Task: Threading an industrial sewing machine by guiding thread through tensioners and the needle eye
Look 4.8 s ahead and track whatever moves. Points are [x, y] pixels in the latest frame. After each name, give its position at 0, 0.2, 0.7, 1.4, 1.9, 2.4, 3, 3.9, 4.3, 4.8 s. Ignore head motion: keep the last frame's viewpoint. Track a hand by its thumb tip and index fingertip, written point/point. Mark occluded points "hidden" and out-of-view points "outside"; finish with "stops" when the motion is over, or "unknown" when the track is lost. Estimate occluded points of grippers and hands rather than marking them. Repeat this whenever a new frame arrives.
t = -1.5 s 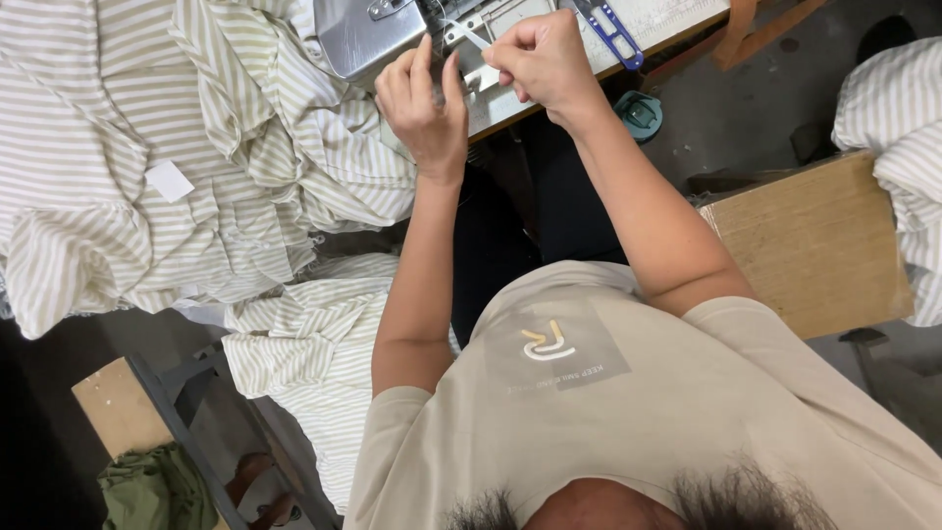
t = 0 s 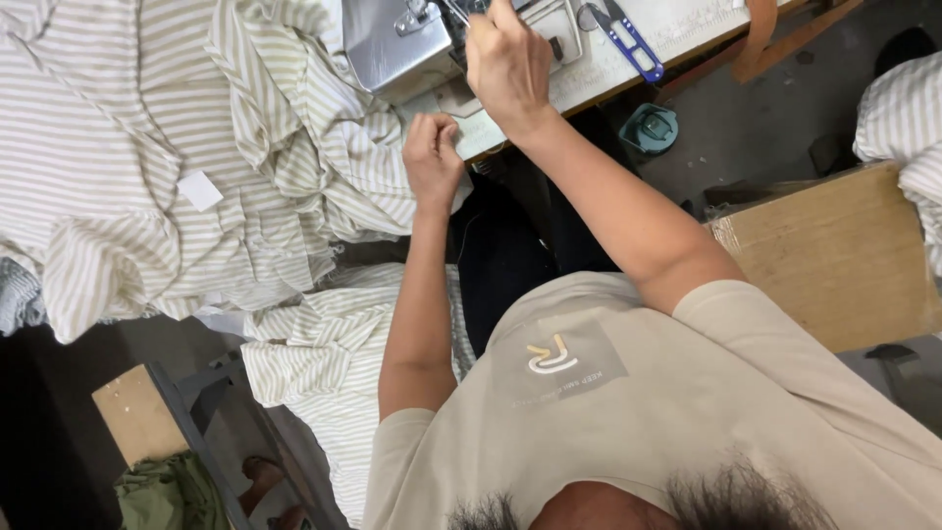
metal tweezers: [459, 12] [460, 6] [454, 1] [486, 22] [540, 130] [531, 125] [510, 163] [501, 85] [478, 74] [473, 73]
thin white thread: [458, 137] [471, 139] [472, 137] [470, 136] [474, 136] [475, 156] [477, 158] hidden hidden hidden
left hand: [447, 127]/[452, 134] [455, 124]/[459, 133] [456, 123]/[459, 131] [457, 123]/[460, 133] [459, 115]/[466, 120] [455, 129]/[459, 134] [475, 149]/[481, 151] [429, 118]/[431, 119] stops
right hand: [474, 16]/[481, 39] [474, 9]/[479, 22] [468, 8]/[477, 26] [504, 32]/[508, 57] [532, 127]/[533, 122] [544, 142]/[547, 140] [521, 172]/[520, 171] [472, 41]/[474, 50] [465, 39]/[461, 38] [457, 38]/[455, 42]

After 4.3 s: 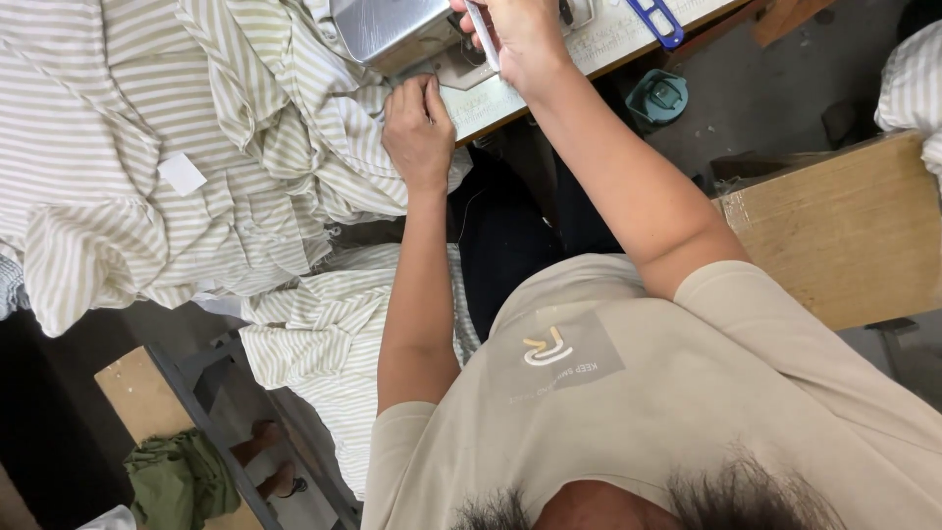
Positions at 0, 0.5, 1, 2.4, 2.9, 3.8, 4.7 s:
metal tweezers: [481, 32] [477, 32] [462, 32] [457, 30] [456, 32] [460, 36] [461, 39]
right hand: outside outside outside outside outside/[433, 0] outside outside

